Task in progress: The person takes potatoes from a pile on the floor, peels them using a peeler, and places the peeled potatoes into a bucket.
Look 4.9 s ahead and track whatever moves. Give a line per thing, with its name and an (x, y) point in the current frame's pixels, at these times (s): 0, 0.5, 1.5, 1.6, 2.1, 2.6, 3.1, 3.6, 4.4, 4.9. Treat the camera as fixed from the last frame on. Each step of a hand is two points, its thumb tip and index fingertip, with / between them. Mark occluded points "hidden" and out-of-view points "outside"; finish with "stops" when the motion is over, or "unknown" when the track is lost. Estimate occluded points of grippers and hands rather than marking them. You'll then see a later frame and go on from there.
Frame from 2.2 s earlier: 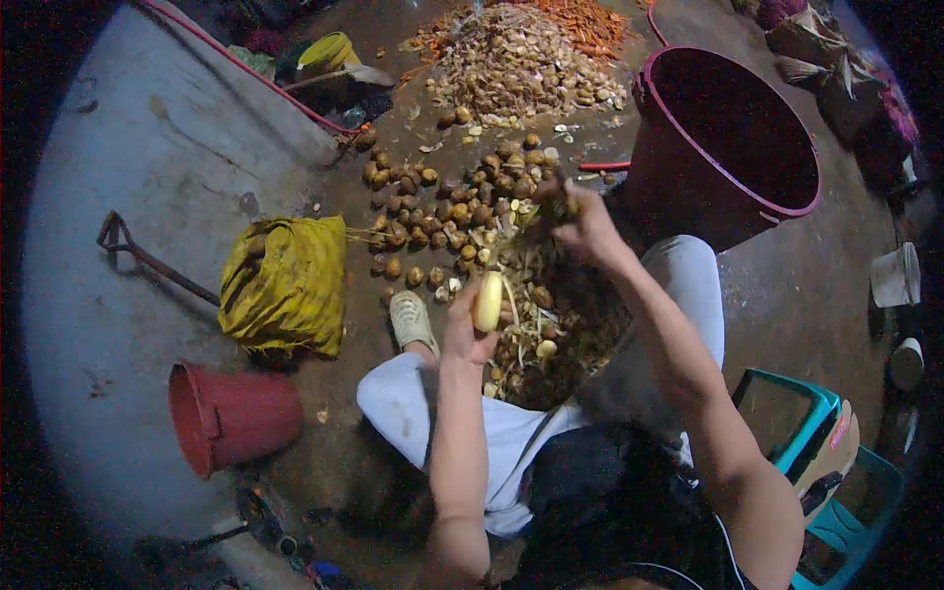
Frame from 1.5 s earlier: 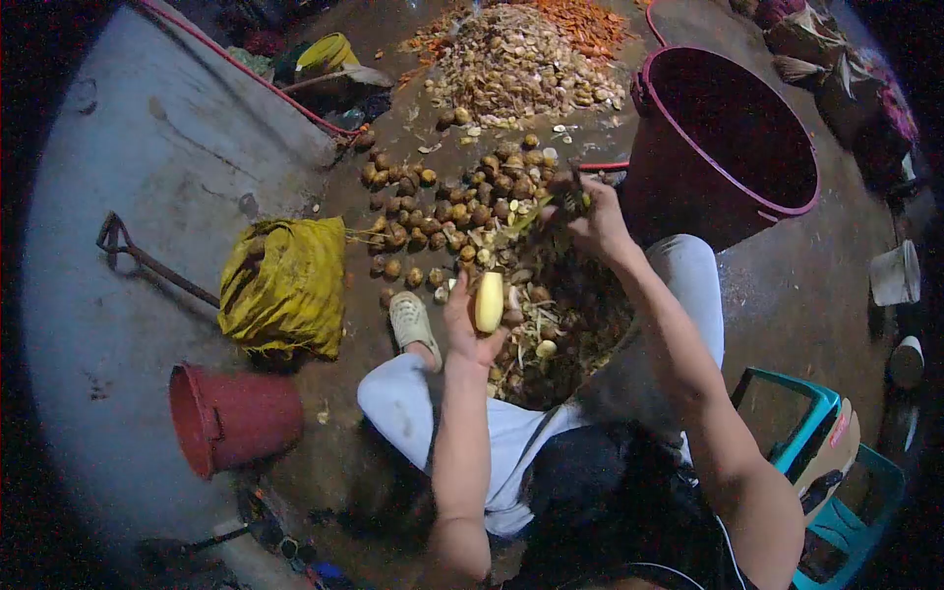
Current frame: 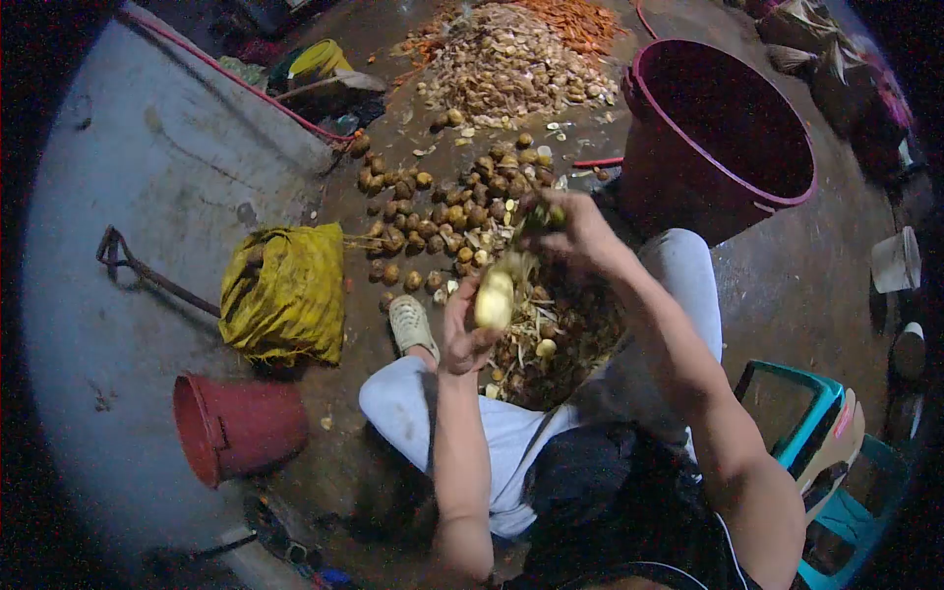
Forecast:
oval potato: (494, 301) (479, 307) (477, 316) (472, 312) (467, 299) (469, 304) (485, 314) (481, 311) (453, 308) (482, 292)
Y-shaped metal peeler: (522, 236) (527, 216) (525, 231) (518, 231) (502, 274) (493, 270) (519, 228) (516, 246) (524, 232) (579, 214)
small green-handled knife: (549, 214) (560, 173) (556, 180) (560, 172) (546, 235) (540, 225) (553, 183) (545, 218) (564, 203) (628, 189)
left hand: (495, 332)/(490, 268) (471, 340)/(480, 278) (463, 347)/(463, 278) (458, 344)/(462, 280) (446, 332)/(461, 272) (450, 291)/(459, 284) (469, 300)/(471, 294) (463, 298)/(471, 291) (422, 295)/(465, 277) (453, 281)/(508, 282)
right hand: (538, 234)/(532, 200) (539, 219)/(537, 193) (540, 222)/(539, 198) (531, 225)/(538, 200) (535, 256)/(518, 216) (527, 260)/(516, 219) (532, 233)/(526, 207) (533, 243)/(522, 222) (540, 227)/(543, 206) (607, 217)/(603, 185)

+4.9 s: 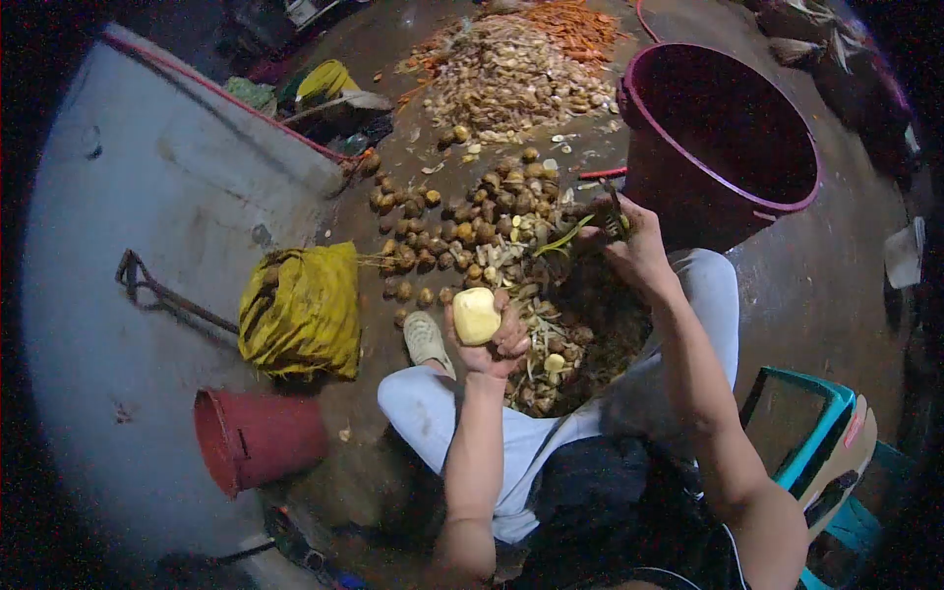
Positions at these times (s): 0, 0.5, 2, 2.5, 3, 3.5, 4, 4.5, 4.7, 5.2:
oval potato: (475, 316) (693, 126) hidden hidden hidden hidden hidden hidden hidden hidden
potato with dark core: hidden hidden hidden (487, 203) (504, 222) (485, 300) (480, 333) (481, 342) (473, 329) (486, 339)
Y-shaped metal peeler: (568, 236) (788, 216) (714, 206) (722, 189) (648, 193) (520, 252) (487, 294) (502, 247) (483, 308) (509, 267)
small green-handled knife: (617, 208) (732, 237) hidden hidden (634, 216) (567, 223) (505, 261) (529, 214) (504, 279) (532, 237)
left hand: (447, 306)/(499, 306) (695, 144)/(684, 116) (498, 200)/(490, 208) (484, 199)/(484, 203) (480, 209)/(502, 207) (463, 281)/(488, 269) (461, 313)/(471, 303) (466, 320)/(478, 312) (458, 309)/(473, 302) (467, 313)/(488, 307)
right hand: (596, 237)/(591, 205) (769, 214)/(770, 185) (697, 189)/(705, 186) (694, 179)/(708, 180) (645, 200)/(660, 186) (545, 252)/(549, 218) (513, 270)/(496, 243) (517, 258)/(506, 227) (504, 296)/(490, 263) (528, 266)/(509, 234)

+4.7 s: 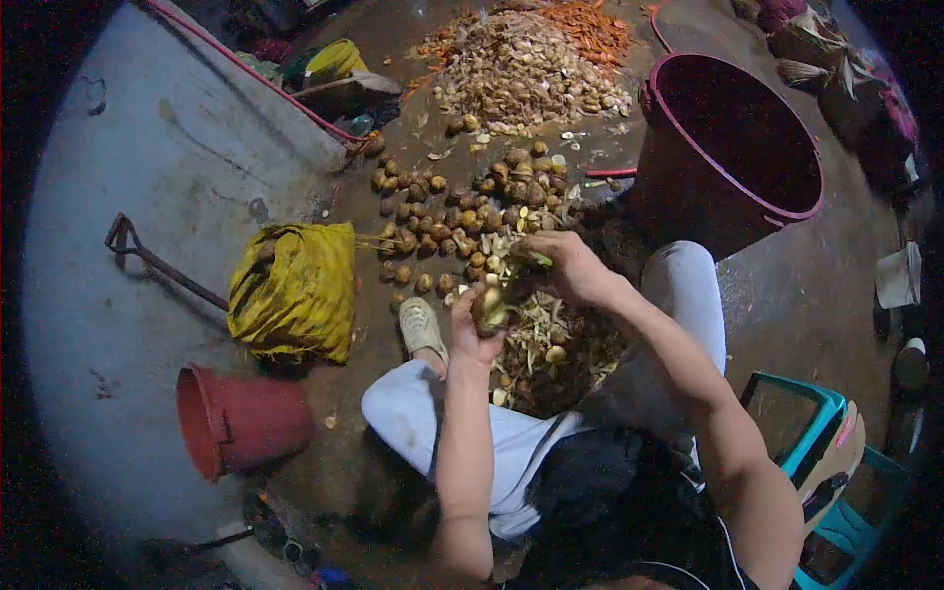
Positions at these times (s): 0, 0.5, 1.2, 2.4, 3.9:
potato with dark core: (493, 310) (507, 320) (508, 318) (510, 325) (500, 312)
Y-shaped metal peeler: (510, 286) (538, 246) (529, 260) (530, 266) (518, 297)
small green-handled knife: (534, 258) (563, 219) (554, 229) (556, 238) (549, 282)
right hand: (532, 275)/(521, 241) (558, 247)/(541, 214) (544, 254)/(539, 225) (557, 254)/(536, 233) (551, 277)/(534, 251)

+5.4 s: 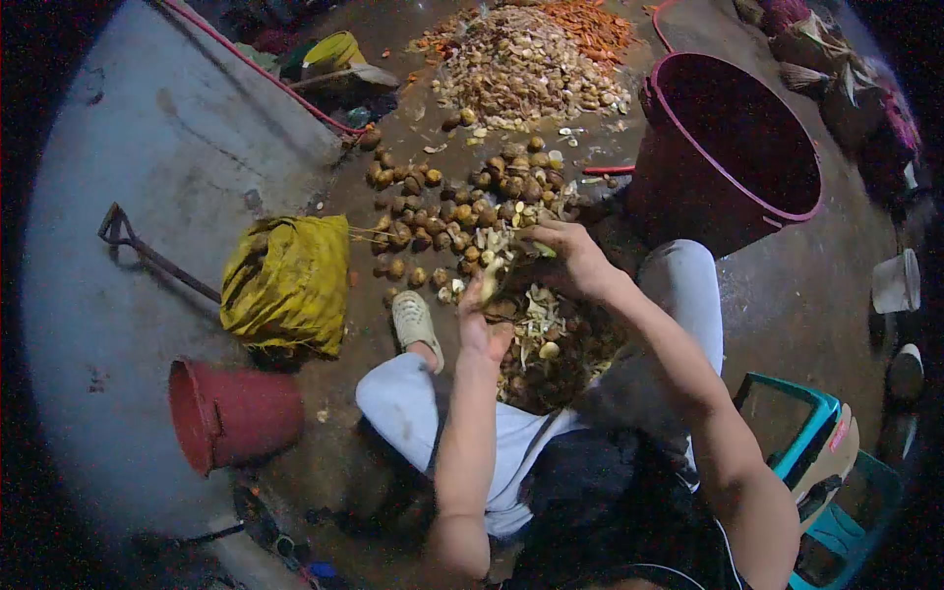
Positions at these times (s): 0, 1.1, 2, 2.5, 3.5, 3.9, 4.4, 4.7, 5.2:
potato with dark core: (503, 299) (504, 310) (496, 305) (509, 312) (498, 302) (502, 314) (507, 319) stops
Y-shaped metal peeler: (507, 273) (538, 229) (511, 286) (529, 238) (517, 288) (513, 286) (539, 228) (528, 259) (536, 243)
small green-handled knife: (537, 248) (574, 195) (542, 263) (571, 205) (547, 269) (549, 261) (577, 200) (566, 230) (588, 214)
left hand: (475, 277)/(494, 263) (487, 285)/(506, 280) (478, 285)/(495, 279) (493, 292)/(514, 288) (483, 284)/(500, 278) (483, 285)/(501, 284) (490, 292)/(509, 290) (489, 293)/(507, 289) (499, 295)/(518, 289)
right hand: (532, 271)/(521, 235) (561, 220)/(539, 205) (541, 274)/(526, 244) (555, 246)/(545, 213) (549, 269)/(534, 246) (554, 272)/(531, 237) (560, 247)/(547, 216) (559, 247)/(539, 223) (565, 239)/(555, 214)

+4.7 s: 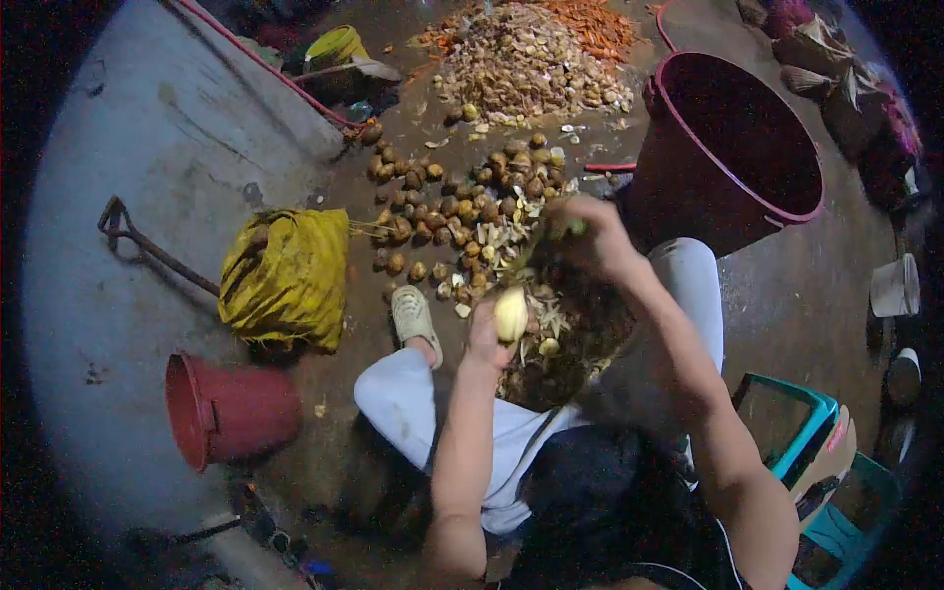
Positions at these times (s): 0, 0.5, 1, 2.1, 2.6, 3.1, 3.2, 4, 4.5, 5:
potato with dark core: (510, 316) (515, 313) (501, 304) (488, 296) (473, 292) (478, 296) (487, 299) (474, 295) stops
Y-shaped metal peeler: (531, 254) (540, 238) (540, 235) (541, 250) (545, 269) (518, 281) (519, 281) (519, 278) (523, 276) (525, 308)
small green-handled knife: (569, 226) (592, 210) (580, 211) (577, 223) (560, 257) (491, 311) (510, 265) (492, 311) stops
left hand: (491, 288)/(509, 284) (501, 290)/(520, 284) (483, 283)/(505, 278) (467, 278)/(491, 274) (445, 282)/(488, 280) (450, 288)/(480, 282) (459, 288)/(497, 287) (441, 292)/(469, 277) (445, 284)/(465, 262) (442, 283)/(466, 261)
right hand: (562, 242)/(543, 218) (569, 234)/(559, 209) (566, 225)/(565, 200) (570, 244)/(564, 215) (565, 273)/(557, 245) (525, 299)/(510, 277) (529, 278)/(520, 261) (527, 306)/(512, 288) stops

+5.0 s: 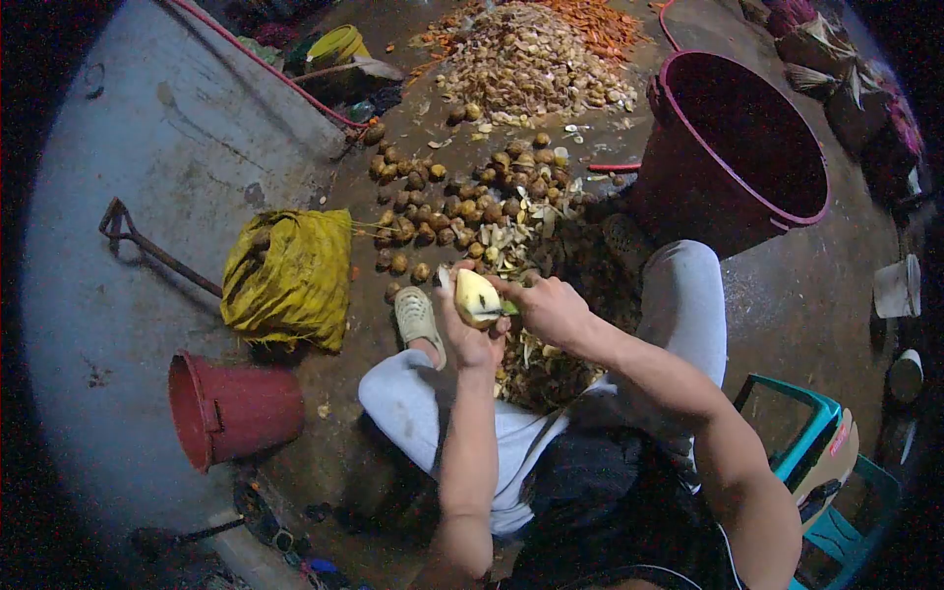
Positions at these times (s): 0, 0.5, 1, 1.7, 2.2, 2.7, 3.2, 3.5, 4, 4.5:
potato with dark core: (476, 298) (490, 302) (481, 319) (495, 333) (494, 319) (467, 300) (455, 278) (482, 293) (504, 313) (476, 295)
Y-shaped metal peeler: (528, 312) (530, 349) (533, 390) (560, 418) (534, 385) (528, 355) (528, 295) (517, 293) (530, 252) (542, 255)
small green-handled knife: (499, 310) (515, 314) (514, 314) (524, 339) (529, 329) (542, 290) (534, 273) (505, 282) (569, 209) (573, 197)
left hand: (443, 287)/(468, 265) (531, 332)/(486, 272) (507, 364)/(492, 285) (514, 371)/(509, 303) (524, 351)/(506, 294) (505, 324)/(473, 271) (437, 278)/(454, 266) (459, 276)/(478, 270) (485, 289)/(494, 285) (452, 277)/(472, 274)
right hand: (528, 309)/(514, 292) (538, 327)/(523, 304) (532, 381)/(519, 349) (548, 407)/(527, 383) (540, 372)/(542, 346) (546, 329)/(538, 299) (534, 296)/(532, 271) (540, 291)/(525, 268) (537, 250)/(544, 226) (547, 241)/(554, 214)

